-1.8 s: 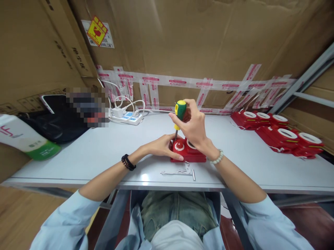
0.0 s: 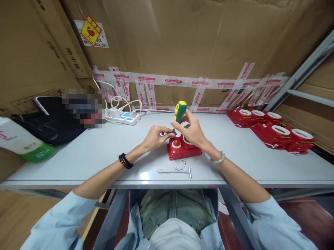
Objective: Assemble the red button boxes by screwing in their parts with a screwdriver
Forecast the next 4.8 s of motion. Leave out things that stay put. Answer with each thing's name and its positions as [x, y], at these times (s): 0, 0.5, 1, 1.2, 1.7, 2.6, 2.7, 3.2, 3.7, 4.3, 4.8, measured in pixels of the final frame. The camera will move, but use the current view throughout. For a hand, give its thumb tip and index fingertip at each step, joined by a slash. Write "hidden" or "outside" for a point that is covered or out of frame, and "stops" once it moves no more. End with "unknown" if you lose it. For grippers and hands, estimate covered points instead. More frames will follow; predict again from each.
white plastic ring: [188, 140] [183, 125] [190, 138] stops
left hand: [175, 134]/[176, 136] [185, 149]/[178, 138] [181, 155]/[178, 140] stops
right hand: [170, 124]/[176, 118] [170, 120]/[174, 115] [165, 110]/[173, 109] [163, 118]/[167, 113] [173, 111]/[171, 107] [170, 114]/[170, 107] [169, 111]/[170, 104] [172, 112]/[169, 99] [173, 115]/[171, 100] [175, 114]/[177, 101] [175, 112]/[179, 103]

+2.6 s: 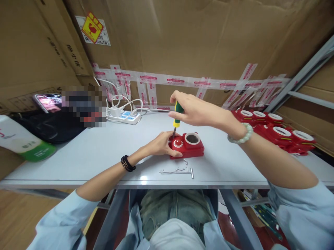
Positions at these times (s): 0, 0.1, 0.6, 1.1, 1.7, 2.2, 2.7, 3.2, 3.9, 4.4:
green and yellow screwdriver: [177, 116] [177, 117] [178, 116] [179, 115] [182, 114] [183, 114] [181, 114] [181, 113] [184, 113] [185, 112]
left hand: [181, 155]/[181, 140] [182, 155]/[181, 140] [182, 155]/[181, 140] [182, 156]/[181, 140] [182, 156]/[181, 139] [183, 155]/[182, 139] [183, 156]/[182, 139] [182, 156]/[181, 139] [177, 142]/[178, 139] [175, 138]/[172, 139]
right hand: [173, 114]/[173, 107] [172, 111]/[173, 104] [175, 112]/[173, 98] [176, 115]/[175, 100] [178, 114]/[180, 101] [179, 112]/[182, 103] [176, 114]/[182, 99] [172, 116]/[182, 106] [180, 119]/[181, 102] [181, 116]/[185, 99]

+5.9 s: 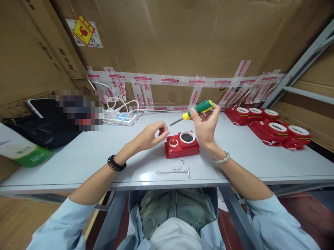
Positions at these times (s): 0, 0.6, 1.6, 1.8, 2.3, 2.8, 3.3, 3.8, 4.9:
green and yellow screwdriver: [196, 112] [198, 111] [178, 125] [177, 125] [177, 125] [178, 124] [170, 125] [172, 124] [168, 127]
left hand: [171, 135]/[167, 138] [172, 154]/[167, 155] [175, 156]/[175, 142] [175, 156]/[175, 143] [175, 156]/[176, 140] [175, 156]/[176, 140] [174, 157]/[174, 145] stops
right hand: [191, 109]/[206, 104] [192, 110]/[208, 97] [172, 129]/[174, 108] [171, 129]/[173, 109] [171, 128]/[173, 110] [172, 128]/[173, 109] [159, 125]/[163, 113] [161, 124]/[165, 114] [163, 126]/[164, 122]

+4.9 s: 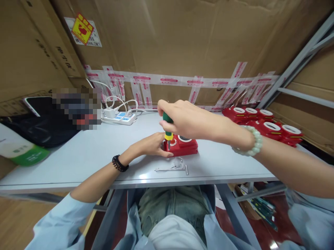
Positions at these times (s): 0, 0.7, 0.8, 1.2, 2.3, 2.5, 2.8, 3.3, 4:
green and yellow screwdriver: [168, 126] [168, 125] [169, 125] [172, 123] [171, 121] [172, 121] [173, 121] stops
left hand: [173, 155]/[175, 143] [173, 155]/[176, 141] [173, 156]/[177, 139] [172, 142]/[173, 139] [174, 148]/[171, 146] [173, 147]/[173, 146] [174, 149]/[171, 146] stops
right hand: [163, 124]/[164, 120] [166, 126]/[162, 122] [167, 123]/[162, 119] [168, 123]/[165, 113] [162, 126]/[167, 117] [161, 127]/[167, 117] [161, 128]/[167, 118] [161, 129]/[169, 121] [161, 127]/[170, 117]

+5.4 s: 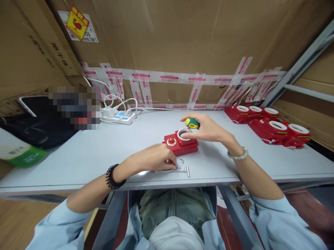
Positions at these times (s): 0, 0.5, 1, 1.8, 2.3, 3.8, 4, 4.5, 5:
green and yellow screwdriver: [193, 124] [194, 130] [211, 115] [204, 117] [201, 118] [207, 123] [210, 121] [200, 127] [198, 134]
red button box cover: [181, 141] [180, 142] [188, 117] [185, 118] [182, 121] [186, 118] [188, 124] [182, 136] [180, 131]
red button box base: [184, 151] [181, 152] [176, 148] stops
white plastic ring: [184, 134] [185, 135] [198, 113] [193, 115] [190, 117] [186, 106] [184, 112] [173, 127] [170, 130]
black round insert with square base: [184, 135] [184, 135] [184, 135] [145, 127] [137, 136] stops
left hand: [175, 167]/[176, 170] [175, 155]/[176, 130] [175, 144]/[175, 124] [155, 128]/[151, 125] [133, 131]/[134, 126] [179, 130]/[171, 120] [173, 129]/[170, 108] [174, 135]/[179, 118] [168, 121]/[173, 122]
right hand: [182, 136]/[181, 123] [187, 147]/[181, 131] [194, 124]/[194, 111] [188, 124]/[192, 112] [185, 127]/[189, 115] [192, 120]/[193, 103] [192, 120]/[193, 110] [184, 135]/[184, 122] [181, 145]/[179, 116]

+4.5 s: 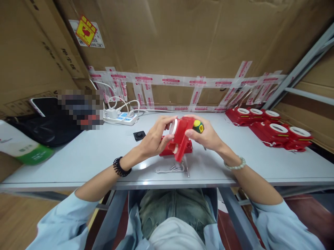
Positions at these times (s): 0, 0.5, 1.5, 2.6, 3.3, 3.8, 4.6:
green and yellow screwdriver: [199, 128] [197, 135] [198, 131] [198, 132] [196, 138] [202, 130] [215, 117]
red button box cover: [182, 137] [180, 132] [180, 126] [180, 127] [181, 119] [189, 121] [180, 132]
white plastic ring: [173, 127] [170, 131] [171, 125] [172, 125] [157, 123] [122, 142] [125, 141]
left hand: [174, 136]/[179, 119] [168, 122]/[174, 123] [171, 135]/[174, 111] [171, 130]/[173, 119] [155, 114]/[161, 128] [126, 144]/[122, 138] [177, 147]/[179, 122]
right hand: [183, 135]/[184, 123] [181, 145]/[179, 117] [179, 140]/[182, 112] [179, 140]/[183, 114] [189, 130]/[182, 125] [186, 133]/[195, 108] [196, 122]/[203, 105]

